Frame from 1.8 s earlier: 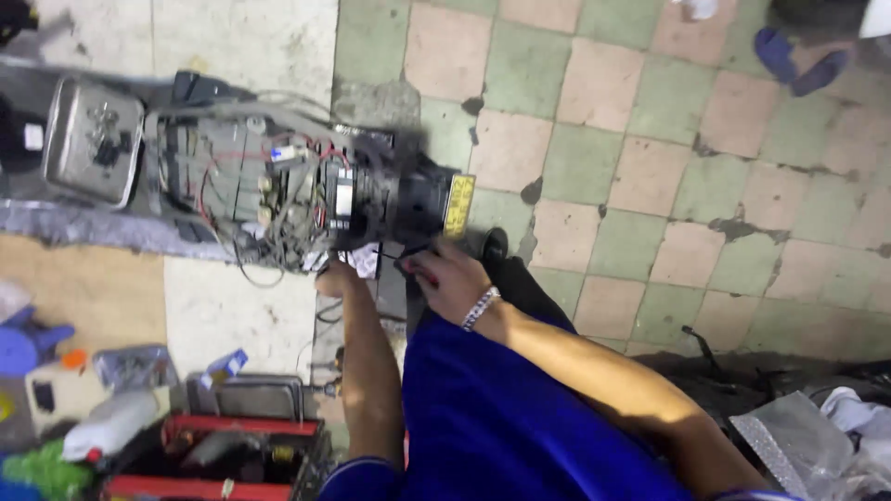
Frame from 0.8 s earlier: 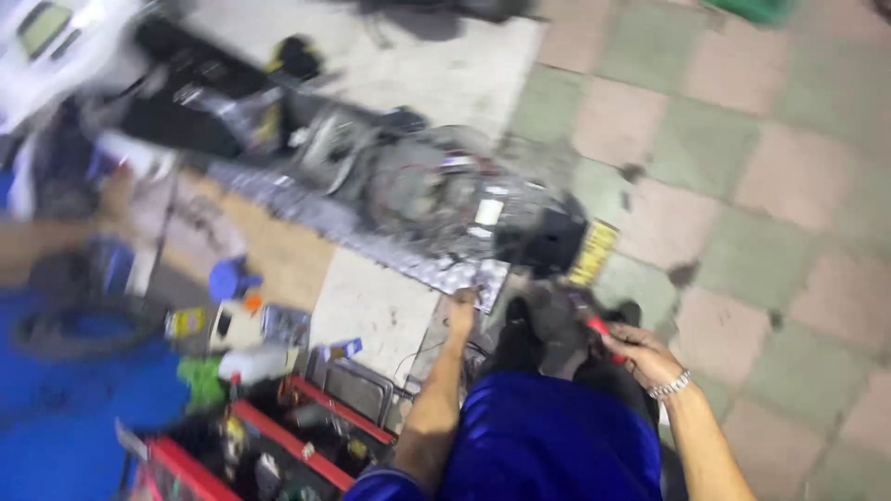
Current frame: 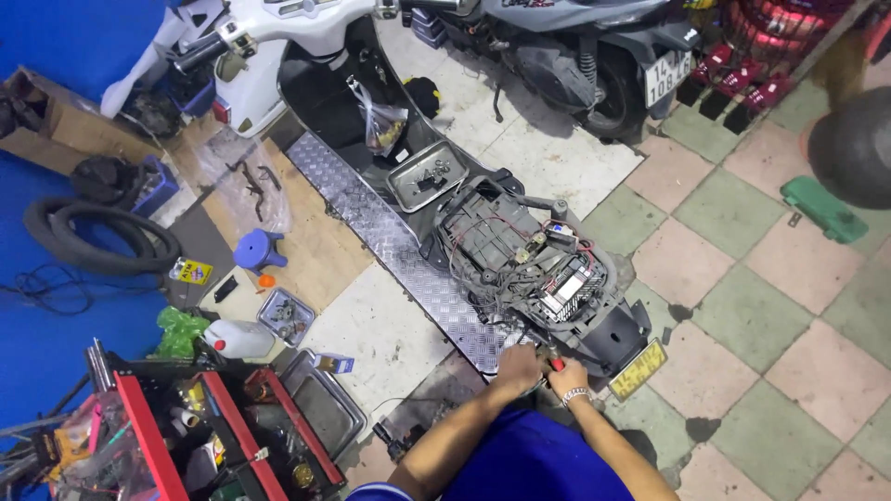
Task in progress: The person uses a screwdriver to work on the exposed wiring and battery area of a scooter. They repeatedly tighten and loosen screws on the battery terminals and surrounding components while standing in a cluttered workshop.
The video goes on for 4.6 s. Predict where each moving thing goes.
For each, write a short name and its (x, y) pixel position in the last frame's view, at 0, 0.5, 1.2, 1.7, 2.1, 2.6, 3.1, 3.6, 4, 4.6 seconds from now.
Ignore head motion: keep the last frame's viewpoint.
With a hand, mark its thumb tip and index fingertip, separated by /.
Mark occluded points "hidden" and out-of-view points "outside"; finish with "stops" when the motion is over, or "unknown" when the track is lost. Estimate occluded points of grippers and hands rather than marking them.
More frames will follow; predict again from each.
red-handled screwdriver: (554, 362) (608, 332) (793, 298) outside outside outside outside outside outside outside
left hand: (544, 353)/(532, 357) (554, 339)/(558, 342) (787, 307)/(787, 308) outside outside outside outside outside outside outside
right hand: (552, 369)/(552, 364) (585, 331)/(596, 350) (779, 329)/(782, 329) outside outside outside outside outside outside outside

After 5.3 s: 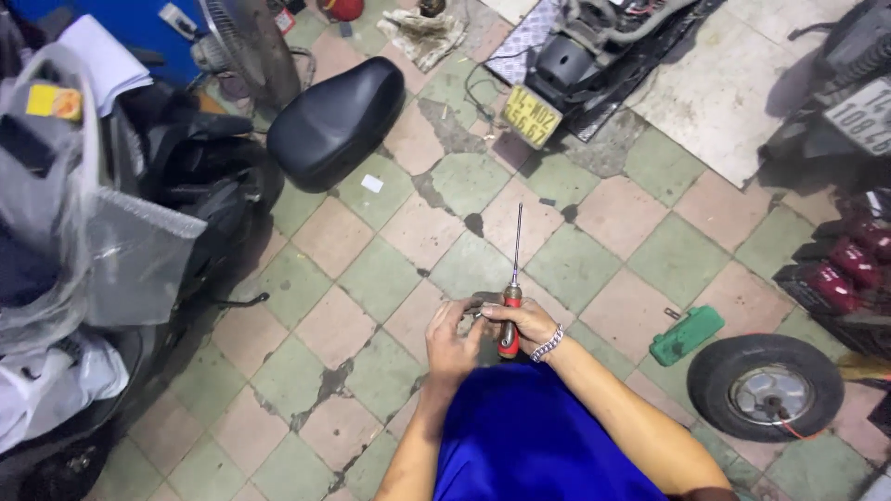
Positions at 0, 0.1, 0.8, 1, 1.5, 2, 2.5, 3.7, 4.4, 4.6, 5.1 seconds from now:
red-handled screwdriver: (512, 291) (539, 272) (666, 116) (682, 43) (665, 13) outside outside outside outside outside outside
left hand: (488, 316)/(479, 303) (517, 292)/(509, 281) (619, 100)/(621, 103) (647, 37)/(639, 64) (639, 21)/(629, 34) (631, 23)/(620, 42) (624, 2)/(622, 12) outside outside outside outside
right hand: (480, 309)/(485, 304) (503, 287)/(508, 282) (653, 130)/(654, 132) (676, 52)/(680, 46) (669, 10)/(665, 16) outside/(657, 0) outside outside outside outside outside

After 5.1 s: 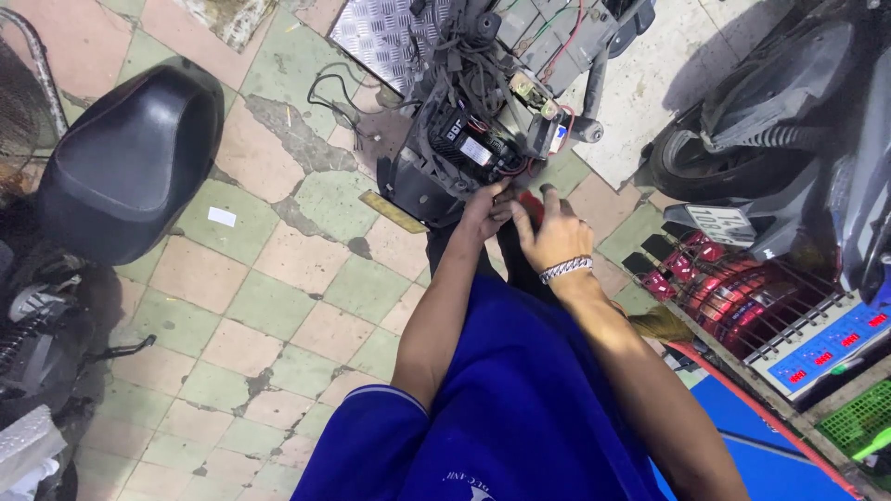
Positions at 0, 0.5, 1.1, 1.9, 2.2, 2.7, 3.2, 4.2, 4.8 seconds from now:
red-handled screwdriver: (526, 202) (521, 204) (522, 199) (522, 203) (526, 206) (532, 195) (524, 205) (625, 248) (577, 232)
left hand: (513, 172)/(510, 183) (513, 178)/(514, 184) (501, 177)/(501, 191) (494, 174)/(494, 187) (499, 172)/(504, 180) (508, 157)/(517, 171) (500, 167)/(500, 183) (515, 208)/(520, 196) (532, 186)/(529, 188)
right hand: (513, 211)/(544, 194) (522, 215)/(538, 210) (532, 228)/(527, 215) (500, 212)/(533, 187) (516, 223)/(538, 206) (522, 219)/(534, 191) (518, 221)/(530, 200) (634, 261)/(641, 253) (584, 243)/(591, 222)

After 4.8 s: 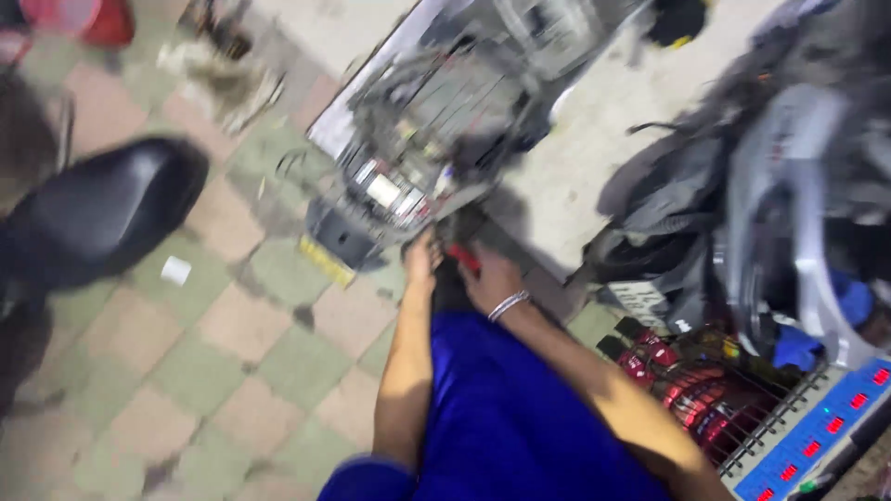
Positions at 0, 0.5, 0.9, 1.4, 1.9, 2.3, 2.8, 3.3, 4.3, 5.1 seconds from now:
red-handled screwdriver: (457, 253) (440, 248) (436, 243) (412, 216) (409, 212) (395, 215) hidden hidden hidden hidden
left hand: (433, 226)/(436, 233) (425, 225)/(432, 231) (421, 220)/(428, 230) (411, 210)/(410, 222) (421, 205)/(427, 215) (415, 205)/(417, 214) (406, 218)/(403, 207) (416, 207)/(412, 204) (407, 209)/(409, 217) (406, 216)/(406, 220)
right hand: (461, 263)/(471, 247) (439, 264)/(455, 250) (435, 257)/(452, 242) (406, 219)/(419, 238) (407, 229)/(416, 226) (392, 223)/(413, 209) (415, 225)/(400, 214) (422, 224)/(401, 210) (394, 215)/(390, 197) (394, 219)/(381, 196)

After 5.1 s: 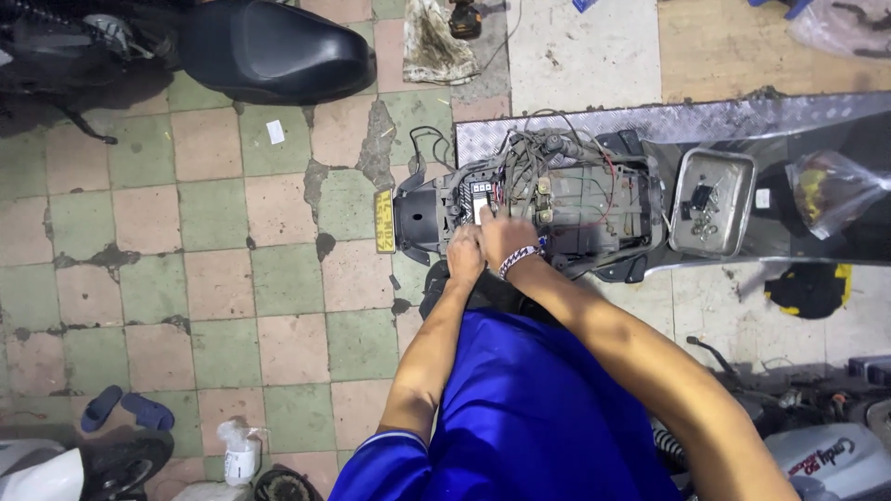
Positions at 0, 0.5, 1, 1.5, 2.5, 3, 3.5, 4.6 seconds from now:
red-handled screwdriver: hidden hidden hidden hidden (722, 308) (733, 290) (598, 233) (551, 266)
left hand: (481, 238)/(478, 241) (499, 243)/(492, 250) (497, 240)/(486, 251) (491, 223)/(477, 238) (715, 234)/(703, 245) (670, 251)/(660, 259) (536, 271)/(540, 269) (480, 203)/(470, 197)
right hand: (478, 231)/(482, 208) (457, 240)/(466, 225) (458, 228)/(461, 208) (475, 217)/(482, 207) (698, 308)/(697, 313) (709, 286)/(709, 305) (576, 241)/(578, 242) (531, 274)/(532, 273)

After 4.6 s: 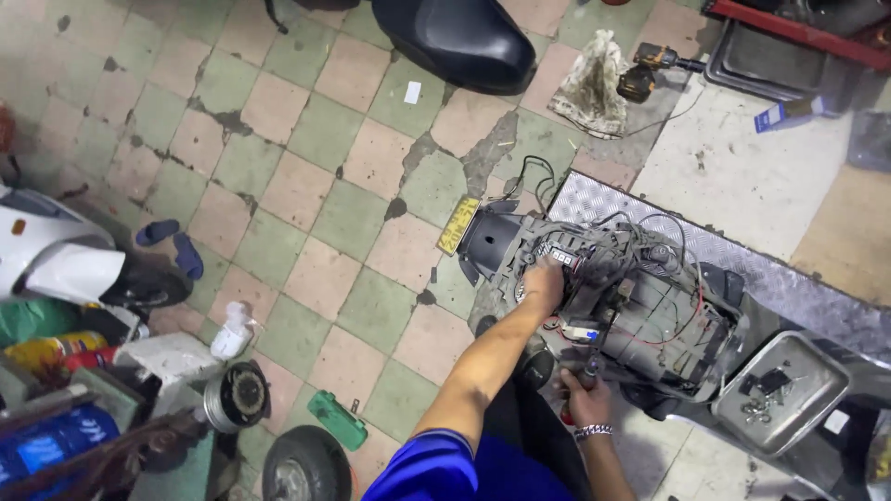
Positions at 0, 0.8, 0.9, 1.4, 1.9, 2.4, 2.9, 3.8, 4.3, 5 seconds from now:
red-handled screwdriver: (586, 376) (582, 385) (585, 381) (577, 379) (582, 363) (451, 261) (268, 135) outside outside outside
black scooter battery with white label: (554, 267) (540, 265) (538, 268) (538, 268) (544, 271) (365, 241) (163, 106) outside outside outside
left hand: (554, 275)/(548, 264) (565, 260)/(571, 239) (579, 272)/(571, 237) (585, 244)/(586, 238) (565, 269)/(559, 253) (345, 244)/(353, 245) (161, 123)/(179, 116) outside outside outside
right hand: (563, 371)/(564, 370) (558, 384)/(557, 386) (562, 384)/(563, 390) (556, 380)/(570, 395) (558, 361)/(561, 364) (422, 261)/(430, 254) (244, 149)/(256, 156) outside outside outside

